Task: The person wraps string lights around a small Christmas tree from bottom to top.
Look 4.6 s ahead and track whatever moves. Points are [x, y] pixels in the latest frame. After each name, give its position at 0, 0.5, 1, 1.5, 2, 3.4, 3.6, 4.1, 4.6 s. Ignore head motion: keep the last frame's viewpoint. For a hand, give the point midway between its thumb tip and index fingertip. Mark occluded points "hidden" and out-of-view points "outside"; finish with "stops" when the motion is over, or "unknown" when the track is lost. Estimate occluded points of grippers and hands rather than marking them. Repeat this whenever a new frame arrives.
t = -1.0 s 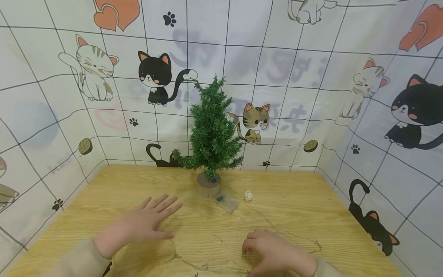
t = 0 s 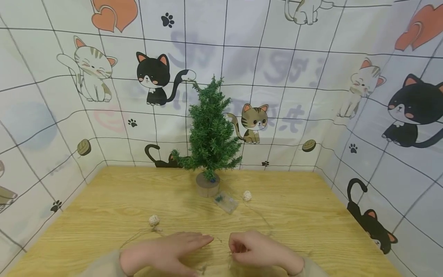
string lights with white balls: [224, 262] [220, 251] [213, 236] [210, 221] [218, 208] [214, 212] [214, 213] [211, 214] [198, 217]
left hand: [208, 254] [215, 244] [200, 229] [196, 206] [203, 183] [209, 193] [208, 194] [196, 199] [165, 203]
right hand: [235, 256] [230, 246] [229, 251] [231, 235] [231, 220] [224, 218] [224, 219] [227, 220] [237, 238]

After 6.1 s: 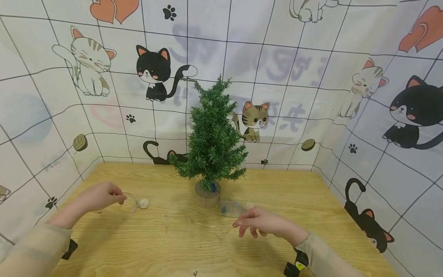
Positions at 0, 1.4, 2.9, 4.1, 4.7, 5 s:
string lights with white balls: [183, 222] [209, 211] [186, 135] [215, 99] [225, 73] [230, 75]
left hand: [127, 202] [200, 218] [138, 128] [180, 70] [198, 56] [207, 57]
right hand: [238, 224] [223, 198] [234, 147] [250, 131] [259, 130] [259, 132]

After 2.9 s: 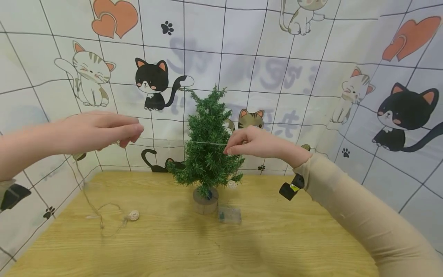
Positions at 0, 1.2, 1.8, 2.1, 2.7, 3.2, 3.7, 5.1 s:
string lights with white balls: [183, 142] [211, 106] [220, 83] [225, 84] [224, 95] [219, 92] [225, 88] [217, 95]
left hand: [137, 135] [178, 80] [194, 67] [202, 68] [201, 75] [193, 74] [204, 67] [199, 86]
right hand: [229, 152] [245, 136] [254, 136] [254, 138] [255, 140] [250, 142] [254, 141] [252, 144]

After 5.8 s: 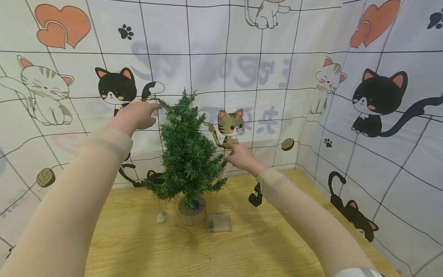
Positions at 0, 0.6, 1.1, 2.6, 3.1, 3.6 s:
string lights with white balls: [176, 112] [160, 133] [154, 143] [106, 168] [110, 176] [132, 184]
left hand: [159, 111] [138, 131] [128, 147] [89, 176] [98, 178] [129, 189]
right hand: [228, 152] [219, 156] [220, 160] [225, 148] [197, 161] [143, 177]

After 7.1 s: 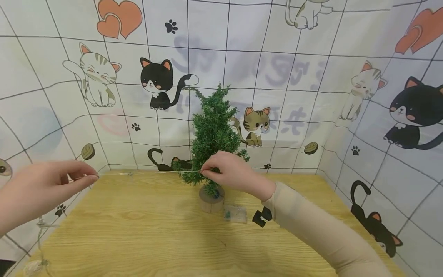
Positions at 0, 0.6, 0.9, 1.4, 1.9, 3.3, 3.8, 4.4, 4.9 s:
small green Christmas tree: [215, 148] [215, 148] [215, 148] [215, 148] [215, 148] [205, 151] [204, 150] [205, 149] [208, 152]
string lights with white balls: [149, 172] [164, 192] [174, 181] [178, 165] [193, 158] [183, 180] [179, 171] [180, 163] [198, 155]
left hand: [100, 180] [123, 200] [123, 188] [117, 165] [149, 147] [147, 148] [145, 145] [149, 140] [168, 116]
right hand: [205, 175] [215, 189] [221, 176] [233, 157] [239, 152] [218, 169] [220, 168] [223, 170] [228, 138]

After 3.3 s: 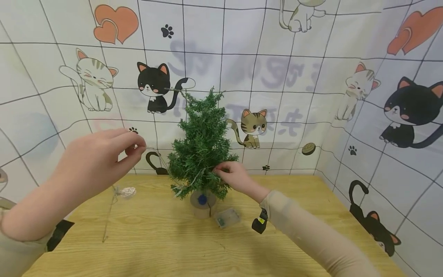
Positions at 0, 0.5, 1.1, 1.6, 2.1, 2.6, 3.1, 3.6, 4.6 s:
string lights with white balls: [181, 183] [177, 173] [178, 166] [195, 157] [212, 140] [207, 109] [195, 106] [194, 102] [221, 75]
left hand: [145, 151] [142, 148] [146, 143] [165, 118] [193, 99] [189, 115] [156, 106] [138, 100] [185, 52]
right hand: [217, 171] [218, 170] [221, 173] [225, 140] [207, 116] [223, 106] [235, 105] [238, 109] [243, 113]

